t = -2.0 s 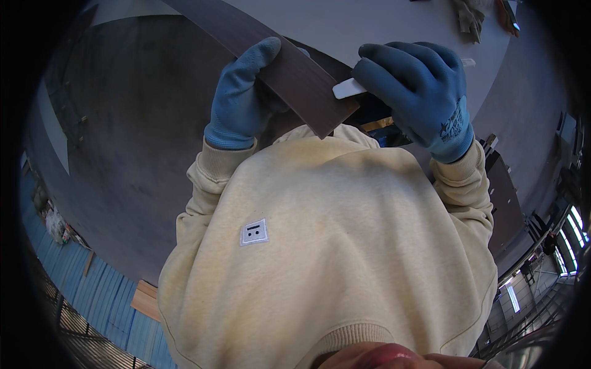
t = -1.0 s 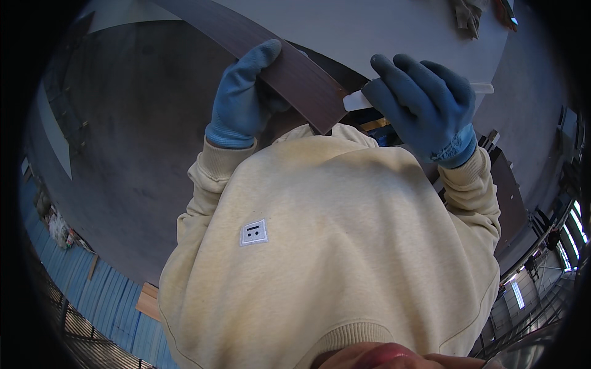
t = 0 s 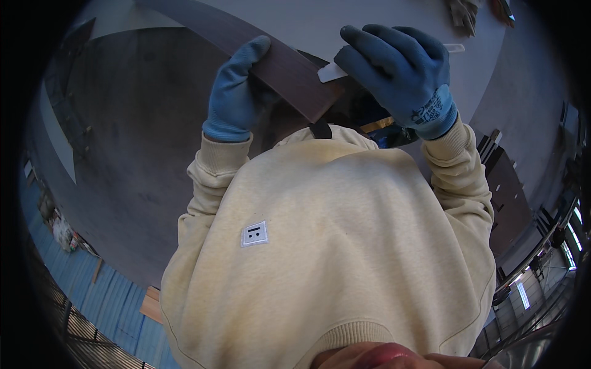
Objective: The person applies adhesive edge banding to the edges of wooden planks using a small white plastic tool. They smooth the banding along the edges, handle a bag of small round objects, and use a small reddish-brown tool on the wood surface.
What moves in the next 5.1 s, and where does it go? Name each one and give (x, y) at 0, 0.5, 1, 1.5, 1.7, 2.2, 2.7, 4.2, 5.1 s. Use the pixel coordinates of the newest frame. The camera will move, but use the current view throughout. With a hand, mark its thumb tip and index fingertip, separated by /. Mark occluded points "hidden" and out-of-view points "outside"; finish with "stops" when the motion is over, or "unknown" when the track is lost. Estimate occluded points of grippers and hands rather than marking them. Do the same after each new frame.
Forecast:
long dark brown wooden plank: (240, 41) (232, 38) (233, 36) (233, 31) (234, 28) outside outside outside outside
small white plastic spatula: (392, 56) (412, 52) (414, 51) (409, 51) (407, 48) (407, 20) (413, 12) outside outside
left hand: (252, 40)/(277, 42) (244, 34)/(272, 40) (244, 29)/(273, 34) (243, 29)/(271, 36) (247, 24)/(273, 32) outside outside outside outside
right hand: (355, 67)/(341, 50) (383, 56)/(369, 40) (377, 54)/(365, 41) (367, 58)/(361, 43) (374, 52)/(364, 37) (387, 25)/(370, 7) (384, 10)/outside outside outside

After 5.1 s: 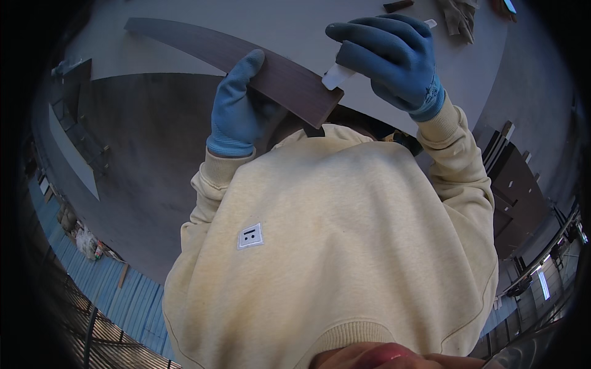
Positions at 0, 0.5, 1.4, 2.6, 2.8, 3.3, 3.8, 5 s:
long dark brown wooden plank: (229, 53) (228, 52) (237, 46) (249, 39) (249, 40) (247, 40) (245, 42) (239, 48)
small white plastic spatula: (379, 50) (404, 31) (410, 50) (404, 80) (401, 80) (399, 76) (396, 72) (366, 73)
left hand: (252, 52)/(271, 56) (251, 50)/(276, 56) (269, 53)/(285, 55) (292, 44)/(297, 48) (291, 44)/(295, 48) (289, 43)/(294, 49) (287, 46)/(291, 52) (272, 50)/(282, 60)
right hand: (356, 58)/(340, 50) (384, 54)/(372, 44) (399, 50)/(383, 42) (379, 84)/(374, 74) (372, 84)/(369, 71) (376, 77)/(369, 68) (369, 77)/(367, 68) (352, 69)/(341, 76)

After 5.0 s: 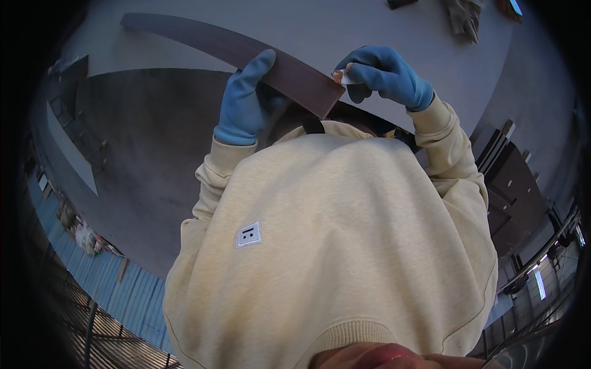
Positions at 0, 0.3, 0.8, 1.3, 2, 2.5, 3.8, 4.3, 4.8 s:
long dark brown wooden plank: (231, 47) (230, 50) (231, 51) (219, 50) (217, 51) (207, 51) (209, 49) (203, 47) (211, 43)
small white plastic spatula: (365, 74) (359, 77) (375, 67) (382, 62) (362, 67) (354, 65) (373, 53) (412, 71) (375, 42)
left hand: (265, 49)/(276, 59) (264, 51)/(277, 61) (258, 54)/(278, 61) (244, 50)/(263, 55) (246, 57)/(257, 55) (233, 52)/(251, 54) (235, 48)/(252, 51) (227, 43)/(243, 50) (242, 49)/(253, 48)
right hand: (350, 70)/(339, 75) (340, 78)/(333, 83) (358, 64)/(351, 68) (375, 65)/(344, 56) (348, 80)/(324, 64) (338, 76)/(316, 62) (341, 63)/(321, 52) (386, 77)/(372, 68) (352, 51)/(324, 40)

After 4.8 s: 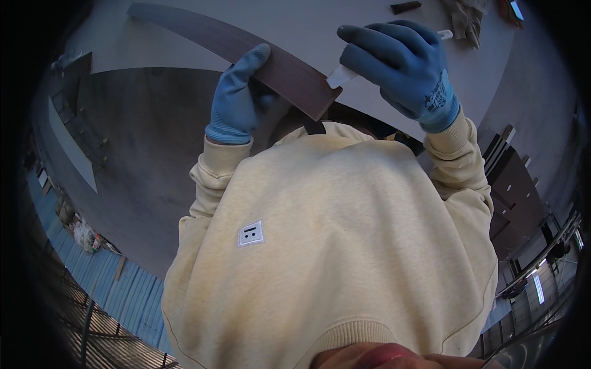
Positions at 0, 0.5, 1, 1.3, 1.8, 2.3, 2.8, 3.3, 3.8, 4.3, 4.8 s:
long dark brown wooden plank: (231, 43) (224, 44) (232, 39) (239, 38) (250, 33) (247, 33) (247, 32) (244, 30) stops
small white plastic spatula: (390, 54) (417, 48) (411, 51) (421, 60) (383, 73) (372, 77) (393, 81) (391, 81) (391, 85) stops
left hand: (262, 51)/(271, 51) (257, 48)/(268, 53) (266, 48)/(274, 46) (283, 51)/(292, 53) (296, 50)/(303, 49) (293, 51)/(301, 50) (293, 48)/(296, 48) (295, 49)/(295, 49) (301, 60)/(302, 57) (304, 61)/(301, 67) (310, 62)/(300, 72)
right hand: (367, 60)/(343, 49) (390, 57)/(373, 48) (382, 60)/(366, 51) (411, 62)/(394, 52) (372, 69)/(361, 64) (360, 74)/(345, 70) (383, 76)/(370, 71) (378, 77)/(369, 70) (384, 83)/(378, 72) stops

